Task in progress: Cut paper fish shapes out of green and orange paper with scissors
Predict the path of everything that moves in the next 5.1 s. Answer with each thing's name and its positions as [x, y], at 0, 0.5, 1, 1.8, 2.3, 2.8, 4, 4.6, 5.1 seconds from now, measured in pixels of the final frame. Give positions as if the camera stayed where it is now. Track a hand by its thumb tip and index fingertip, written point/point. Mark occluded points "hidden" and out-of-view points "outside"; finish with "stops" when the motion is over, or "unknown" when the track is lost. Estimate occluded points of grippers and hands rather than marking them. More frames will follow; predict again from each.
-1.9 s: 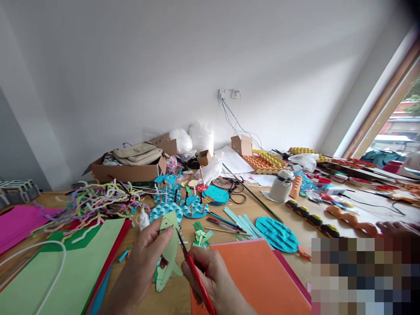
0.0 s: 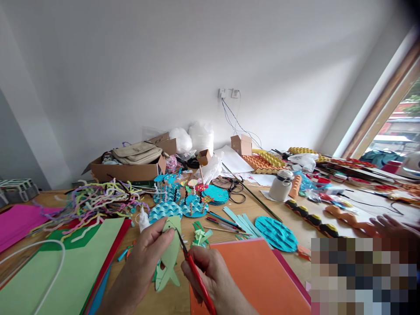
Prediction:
light green paper fish: [170, 252] [170, 253] [170, 254] [170, 255] [169, 257] [168, 256] [169, 259] stops

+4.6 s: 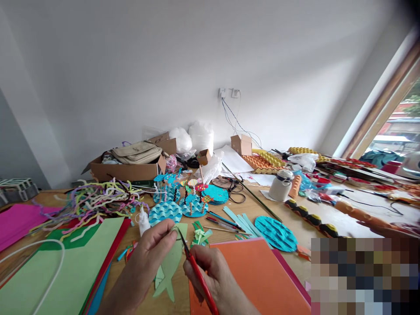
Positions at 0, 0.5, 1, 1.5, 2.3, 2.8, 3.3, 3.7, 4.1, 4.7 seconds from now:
red-handled scissors: [194, 265] [194, 265] [194, 265] [198, 254] [219, 203] [206, 218] [200, 242] [188, 260] stops
light green paper fish: [171, 261] [170, 261] [169, 264] [168, 260] [186, 220] [162, 236] [152, 236] [148, 236] [150, 236] [152, 237]
left hand: [177, 229]/[176, 240] [177, 229]/[174, 242] [177, 231]/[172, 246] [180, 228]/[175, 243] [160, 217]/[163, 217] [185, 225]/[181, 239] [176, 223]/[175, 237] [175, 222]/[176, 227] unknown
right hand: [184, 263]/[195, 278] [183, 264]/[194, 279] [182, 261]/[194, 277] [183, 247]/[192, 262] [200, 211]/[207, 207] [183, 222]/[194, 218] [187, 232]/[190, 247] [179, 255]/[186, 270] [176, 253]/[185, 270] [177, 253]/[190, 271]

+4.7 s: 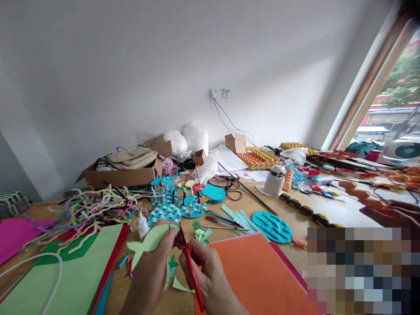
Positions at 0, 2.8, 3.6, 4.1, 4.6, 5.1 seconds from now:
red-handled scissors: [189, 261] [225, 221] [213, 233] [221, 265] [217, 274] [216, 279]
light green paper fish: [152, 241] [185, 244] [184, 272] [181, 269] [180, 274] [181, 276]
left hand: [175, 227]/[174, 234] [181, 234]/[184, 228] [194, 244]/[187, 257] [191, 239]/[190, 247] [192, 242]/[189, 251] [189, 248]/[195, 258]
right hand: [178, 253]/[191, 269] [208, 226]/[212, 224] [203, 239]/[209, 238] [210, 262]/[226, 274] [216, 271]/[226, 281] [216, 276]/[224, 283]

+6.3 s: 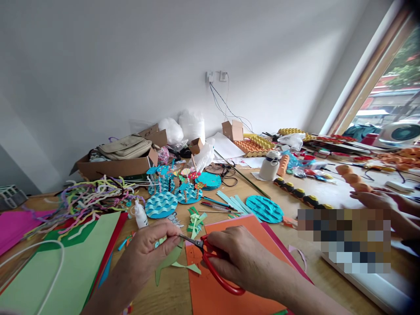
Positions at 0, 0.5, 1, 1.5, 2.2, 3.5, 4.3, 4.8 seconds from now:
red-handled scissors: [209, 257] [211, 258] [211, 245] [194, 237] [191, 253] [200, 208] [232, 232] [240, 250]
light green paper fish: [169, 257] [167, 258] [160, 261] [175, 259] [162, 258] [165, 251] stops
light green paper offcut: [186, 266] [186, 266] [186, 266] [186, 266] [186, 266] hidden [196, 213] [197, 218]
left hand: [181, 235]/[185, 244] [182, 238]/[184, 251] [175, 230]/[176, 232] [179, 228]/[178, 229] [162, 241]/[162, 241] [189, 272]/[199, 266] [204, 225]/[202, 216] [194, 250]/[193, 241]
right hand: [209, 257]/[217, 262] [208, 256]/[216, 262] [196, 254]/[209, 253] [179, 251]/[190, 242] [194, 262]/[191, 254] [199, 213]/[200, 208] [234, 238]/[231, 235] [245, 258]/[241, 254]

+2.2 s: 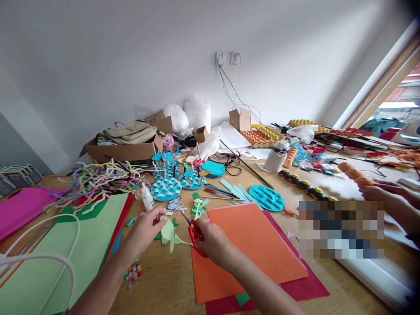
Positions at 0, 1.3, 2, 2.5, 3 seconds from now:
red-handled scissors: [194, 232] [203, 193] [233, 217] [240, 233] [238, 233]
light green paper offcut: [182, 242] hidden [199, 198] [200, 202] [200, 202]
left hand: [167, 220]/[167, 220] [192, 247]/[201, 244] [206, 209]/[205, 201] [197, 230]/[196, 222] [201, 225]/[199, 217]
right hand: [197, 240]/[194, 233] [202, 198]/[204, 194] [235, 222]/[232, 219] [245, 240]/[241, 236] [241, 239]/[239, 241]

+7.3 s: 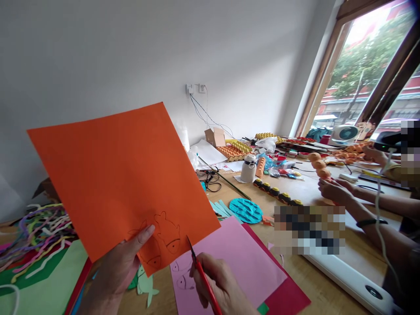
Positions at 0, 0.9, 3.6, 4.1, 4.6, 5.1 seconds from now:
red-handled scissors: [201, 271] [205, 272] [206, 268] [203, 265] [203, 263] [203, 261]
orange paper sheet with fish outlines: [126, 182] [133, 185] [147, 201] [149, 204] [150, 208] [153, 210]
left hand: [150, 221]/[154, 207] [157, 222]/[151, 201] [163, 236]/[155, 212] [166, 237]/[158, 212] [167, 239]/[158, 213] [170, 241]/[161, 217]
right hand: [188, 263]/[198, 286] [193, 260]/[192, 286] [195, 256]/[206, 290] [191, 253]/[204, 288] [190, 253]/[201, 286] [192, 251]/[201, 278]

